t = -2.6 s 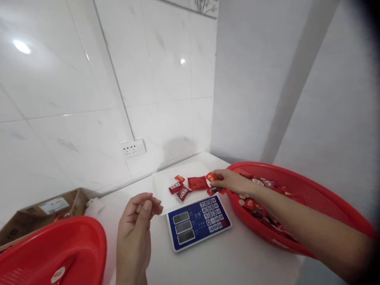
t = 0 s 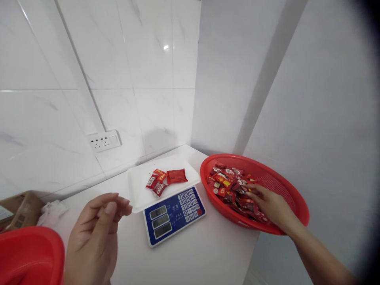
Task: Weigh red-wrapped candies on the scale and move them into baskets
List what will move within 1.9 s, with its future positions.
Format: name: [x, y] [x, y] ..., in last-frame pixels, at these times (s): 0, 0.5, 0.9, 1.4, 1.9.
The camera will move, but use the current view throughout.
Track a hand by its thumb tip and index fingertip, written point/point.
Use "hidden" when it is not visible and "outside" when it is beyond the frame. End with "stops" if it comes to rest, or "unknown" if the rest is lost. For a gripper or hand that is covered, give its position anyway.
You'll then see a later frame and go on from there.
slim orange-red candy: hidden [242, 184] [165, 192] [159, 195] [159, 195]
left hand: [114, 202]/[113, 196] [115, 202]/[115, 196] [109, 207]/[110, 201] [103, 208]/[106, 202] [109, 208]/[111, 202]
right hand: [247, 192]/[245, 187] [239, 188]/[236, 175] [177, 190]/[170, 185] [209, 217]/[208, 217] [224, 220]/[223, 224]

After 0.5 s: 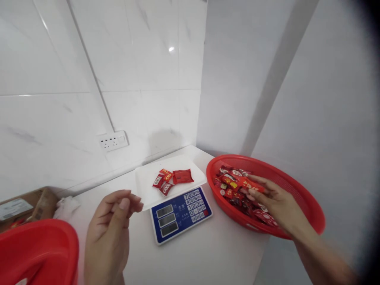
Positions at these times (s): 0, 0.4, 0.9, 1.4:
slim orange-red candy: [251, 184] [173, 191] [167, 194] [167, 194]
left hand: [127, 199]/[126, 193] [121, 203]/[122, 198] [116, 204]/[118, 198] [121, 204]/[123, 198]
right hand: [247, 189]/[244, 176] [184, 190]/[176, 185] [216, 217]/[214, 218] [232, 221]/[231, 225]

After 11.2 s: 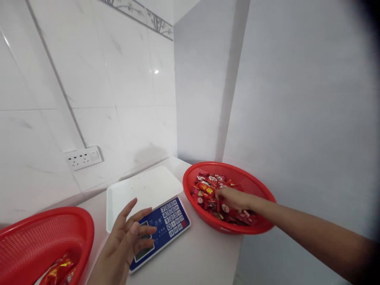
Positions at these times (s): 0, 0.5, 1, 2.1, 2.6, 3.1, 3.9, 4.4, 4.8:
small dark red candy: hidden hidden hidden [133, 197] [129, 204] stops
red candy with olive-gold end: hidden hidden hidden [152, 180] [158, 188] [159, 190] [161, 193] stops
long red and black candy: hidden hidden hidden hidden hidden hidden [67, 226] [72, 225] [97, 218]
red packet with round white logo: hidden hidden hidden [164, 185] [166, 180] [144, 221] [94, 242] [94, 244] [102, 240]
left hand: [136, 220]/[133, 200] [121, 213]/[124, 200] [122, 215]/[122, 202] [61, 226]/[64, 209] [67, 223]/[70, 209] [125, 211]/[136, 200] [91, 217]/[97, 213] [92, 218]/[94, 214] [99, 220]/[104, 214]
right hand: [227, 204]/[217, 205] [220, 220]/[204, 203] [217, 193]/[217, 192] [150, 179]/[156, 186] [154, 172]/[159, 179] [132, 212]/[133, 217] [153, 168]/[156, 164] [165, 188]/[159, 182] unknown

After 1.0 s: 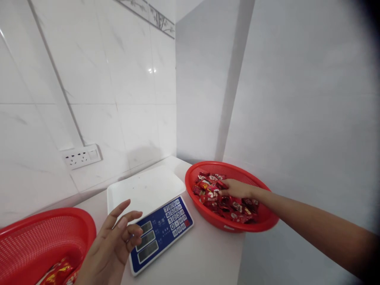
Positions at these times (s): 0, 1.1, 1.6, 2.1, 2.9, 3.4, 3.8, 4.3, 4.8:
small dark red candy: hidden [138, 197] [135, 204] stops
red candy with olive-gold end: hidden [155, 179] [161, 187] [162, 189] [164, 193] stops
long red and black candy: hidden hidden hidden hidden [91, 221] [93, 222] [110, 216] [106, 218] [92, 225]
red packet with round white logo: hidden [167, 185] [169, 179] [152, 221] [99, 244] [100, 246] [108, 242] [107, 241] [98, 249]
plain red candy packet: hidden hidden hidden hidden hidden hidden hidden [209, 166] [145, 196]
left hand: [130, 215]/[127, 201] [66, 228]/[68, 209] [73, 225]/[74, 209] [132, 211]/[142, 200] [95, 217]/[102, 214] [96, 219]/[100, 215] [104, 220]/[109, 214] [103, 218]/[106, 214] [94, 219]/[99, 216]
right hand: [219, 192]/[220, 191] [153, 178]/[159, 185] [157, 171]/[162, 178] [139, 211]/[140, 217] [156, 167]/[158, 163] [168, 187]/[161, 181] unknown

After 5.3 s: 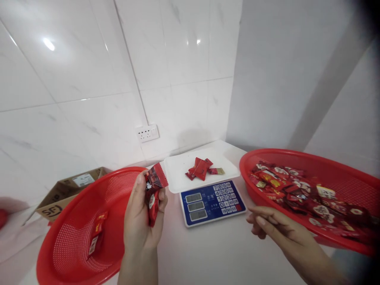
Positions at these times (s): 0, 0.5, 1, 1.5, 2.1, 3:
long red and black candy: [155, 178] [260, 251] [253, 252] [217, 167] [215, 176] [215, 176]
red packet with round white logo: [153, 206] [241, 254] [232, 247] [169, 201] [162, 192] [244, 227]
left hand: [143, 174]/[150, 176] [268, 271]/[278, 260] [246, 249]/[253, 241] [169, 186]/[157, 170] [160, 185]/[141, 171] [234, 233]/[234, 208]
right hand: [256, 218]/[248, 210] [257, 270]/[249, 259] [245, 258]/[249, 267] [220, 172]/[216, 171] [231, 238]/[229, 246] [241, 232]/[233, 237]

